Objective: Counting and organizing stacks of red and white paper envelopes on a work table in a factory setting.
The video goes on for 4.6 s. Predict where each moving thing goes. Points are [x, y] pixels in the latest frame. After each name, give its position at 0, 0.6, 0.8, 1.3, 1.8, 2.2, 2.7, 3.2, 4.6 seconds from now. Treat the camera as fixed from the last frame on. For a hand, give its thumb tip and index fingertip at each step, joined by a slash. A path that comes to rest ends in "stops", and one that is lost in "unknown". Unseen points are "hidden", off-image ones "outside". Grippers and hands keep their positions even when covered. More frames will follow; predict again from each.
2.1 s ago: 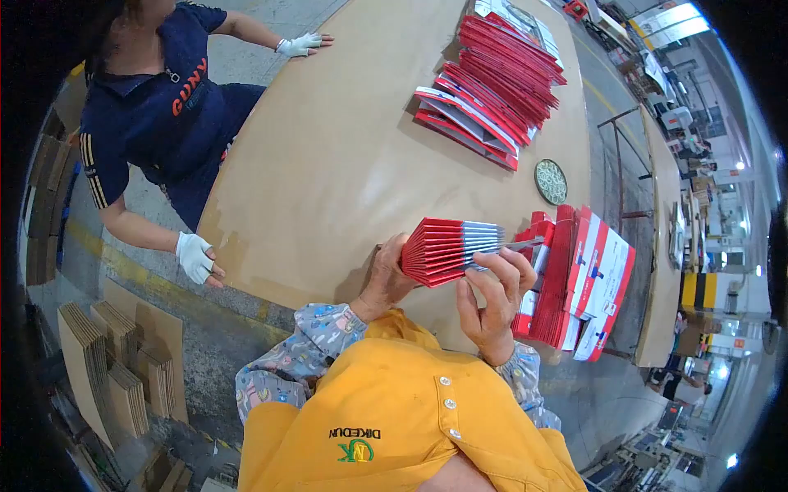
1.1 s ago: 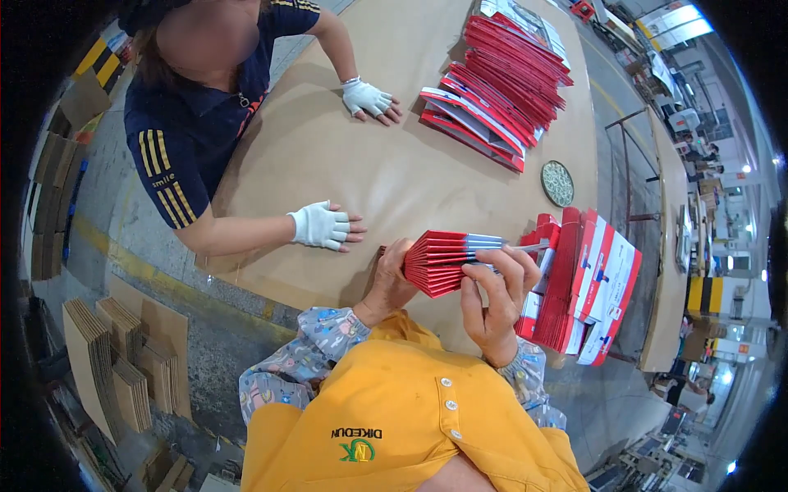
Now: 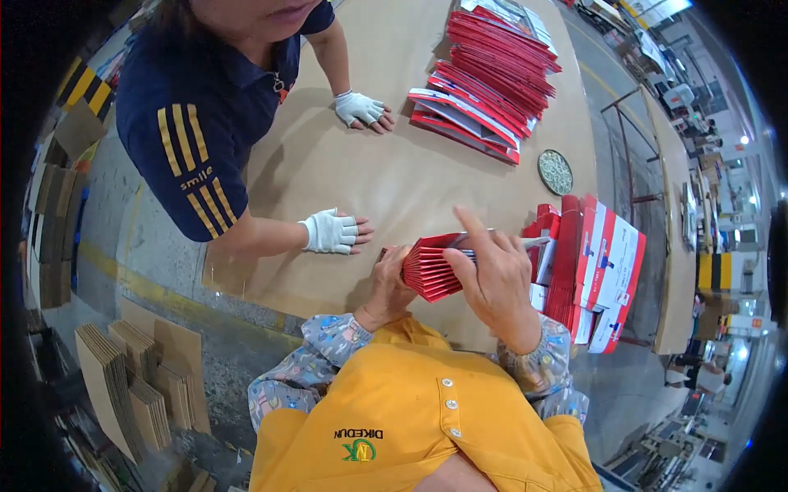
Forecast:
bundle of red and white flat cartons: [448, 264] [451, 251] [440, 252] [423, 283] [443, 226] [451, 227] [448, 248] [440, 238] [398, 271]
single red and white flat carton: hidden [517, 204] [570, 135] [506, 89] stops
left hand: [428, 274]/[423, 250] [422, 269]/[415, 242] [383, 270]/[384, 252] [387, 284]/[388, 267] [411, 256]/[411, 235] [428, 252]/[410, 222] [429, 272]/[406, 229] [416, 256]/[405, 223] [347, 321]/[352, 312]
right hand: [447, 252]/[462, 230] [609, 170]/[596, 180] [621, 77]/[623, 93] [424, 72]/[431, 68] [498, 225]/[483, 194] [444, 245]/[461, 208] [433, 266]/[455, 241] [439, 254]/[450, 226] [550, 165]/[548, 167]

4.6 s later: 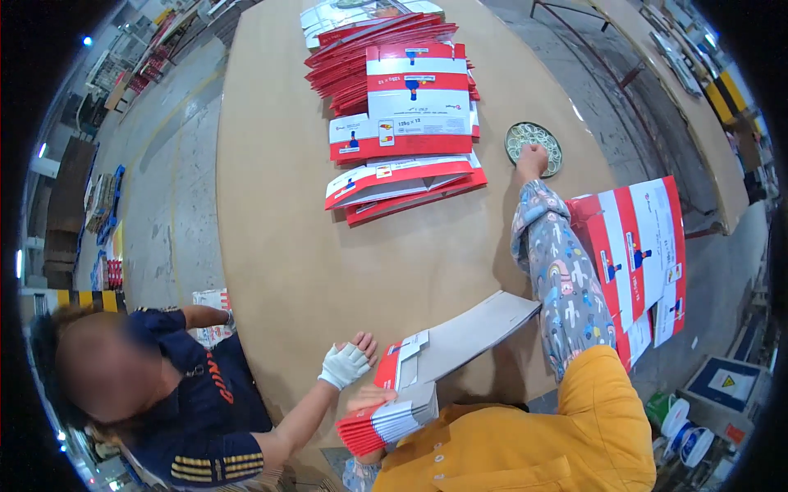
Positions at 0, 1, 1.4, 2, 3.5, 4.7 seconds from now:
bundle of red and white flat cartons: [425, 375] [421, 400] [421, 402] [430, 407] [473, 428] [653, 355]
thin rubber band: [533, 150] [376, 382] [347, 432] [422, 408] [430, 389] [701, 235]
left hand: [402, 443]/[402, 436] [420, 426]/[392, 397] [422, 420]/[395, 388] [425, 417]/[399, 393] [439, 447]/[418, 396] [634, 327]/[620, 301]
right hand: [518, 142]/[518, 144] [382, 381]/[387, 375] [338, 424]/[353, 422] [479, 410]/[475, 417] [552, 430]/[577, 413] [696, 362]/[690, 343]

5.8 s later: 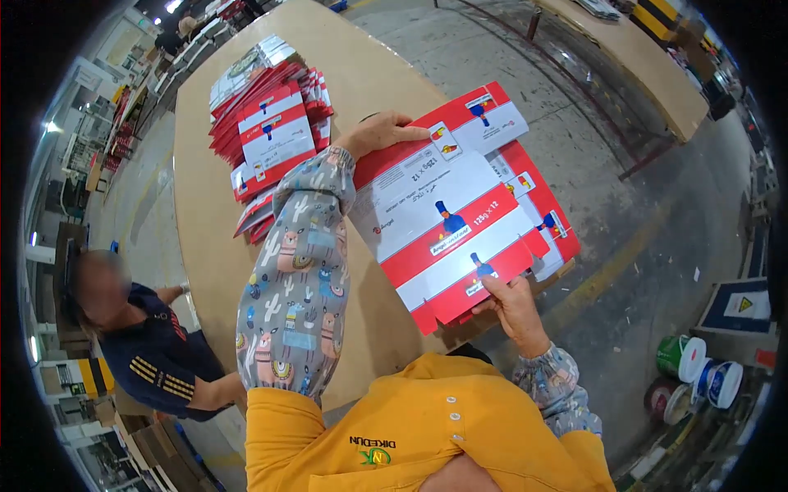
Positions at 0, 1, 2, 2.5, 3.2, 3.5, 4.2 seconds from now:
bundle of red and white flat cartons: [443, 209] [449, 220] [439, 212] [437, 212] [431, 184] stops
single red and white flat carton: [273, 135] [273, 135] [273, 135] [273, 135] [273, 135] [290, 139] [293, 179]
left hand: [427, 133]/[416, 134] [446, 135]/[428, 132] [372, 166]/[354, 162] [362, 189]/[349, 178] [292, 271]/[299, 270] [291, 261]/[302, 258] [291, 208]/[286, 211]
right hand: [487, 275]/[481, 262] [494, 278]/[483, 277] [503, 267]/[497, 267] [517, 268]/[515, 271] [311, 175]/[327, 164] [326, 141]/[350, 128] [331, 185]/[345, 178]

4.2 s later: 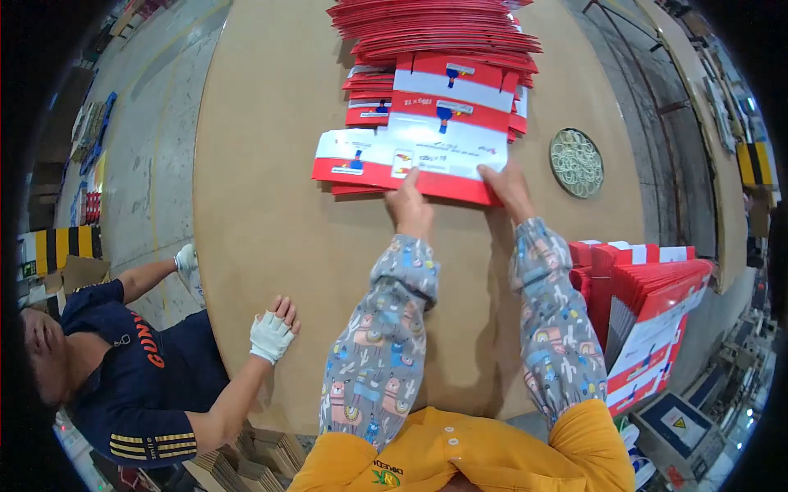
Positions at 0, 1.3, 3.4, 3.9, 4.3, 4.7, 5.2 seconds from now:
single red and white flat carton: [446, 133] [411, 253] hidden hidden hidden hidden hidden
stack of red and white flat cartons: [367, 117] [416, 89] [390, 221] [394, 235] [391, 231] [397, 250] [396, 290]
left hand: [416, 168]/[399, 163] [363, 296]/[352, 286] [376, 228]/[361, 223] [373, 244]/[359, 238] [373, 243]/[358, 236] [375, 261]/[359, 251] [363, 311]/[352, 301]
right hand: [480, 168]/[493, 166] [469, 98]/[460, 88] [452, 163]/[447, 163] [461, 157]/[453, 162] [477, 136]/[471, 132] [488, 118]/[482, 116] [480, 133]/[471, 130]

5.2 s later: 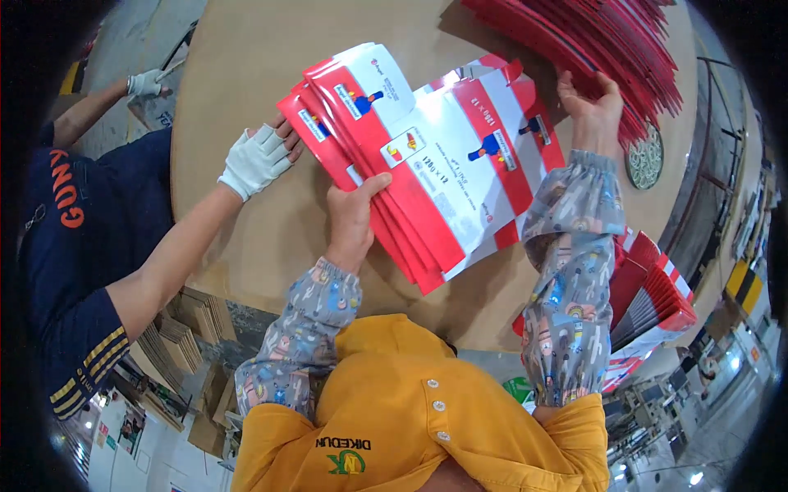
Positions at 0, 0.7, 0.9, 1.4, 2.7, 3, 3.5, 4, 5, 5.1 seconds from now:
stack of red and white flat cartons: [431, 166] [428, 187] [430, 182] [432, 186] [434, 203] [438, 183] [444, 199] [457, 183] [438, 203] [431, 205]
left hand: [388, 176]/[374, 159] [386, 201]/[371, 180] [392, 206]/[370, 182] [397, 223]/[415, 195] [491, 166]/[493, 166] [473, 190]/[476, 187] [520, 132]/[529, 133] [492, 148]/[489, 151] [465, 147]/[484, 133] [411, 215]/[450, 170]
right hand: [597, 71]/[585, 62] [518, 107]/[526, 89] [536, 112]/[536, 100] [535, 178]/[508, 178] [516, 155]/[514, 134] [496, 184]/[492, 149] [509, 143]/[510, 134] [459, 213]/[462, 193] [542, 162]/[548, 153] [546, 173]/[559, 161]

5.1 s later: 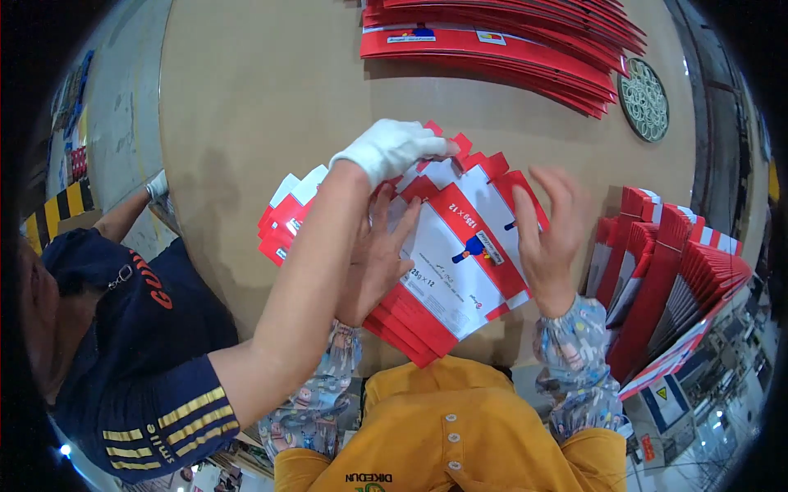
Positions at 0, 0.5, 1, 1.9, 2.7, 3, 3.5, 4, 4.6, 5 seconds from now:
stack of red and white flat cartons: [425, 258] [411, 253] [405, 260] [379, 266] [396, 287] [392, 292] [425, 323] [426, 333] [395, 351] [392, 364]
left hand: [410, 274]/[431, 218] [404, 268]/[411, 207] [374, 272]/[303, 277] [348, 294]/[324, 262] [360, 323]/[339, 294] [342, 309]/[366, 288] [367, 352]/[353, 318] [416, 344]/[362, 319] [374, 368]/[369, 335] [374, 360]/[357, 331]
right hand: [520, 193]/[529, 175] [438, 209]/[443, 164] unknown

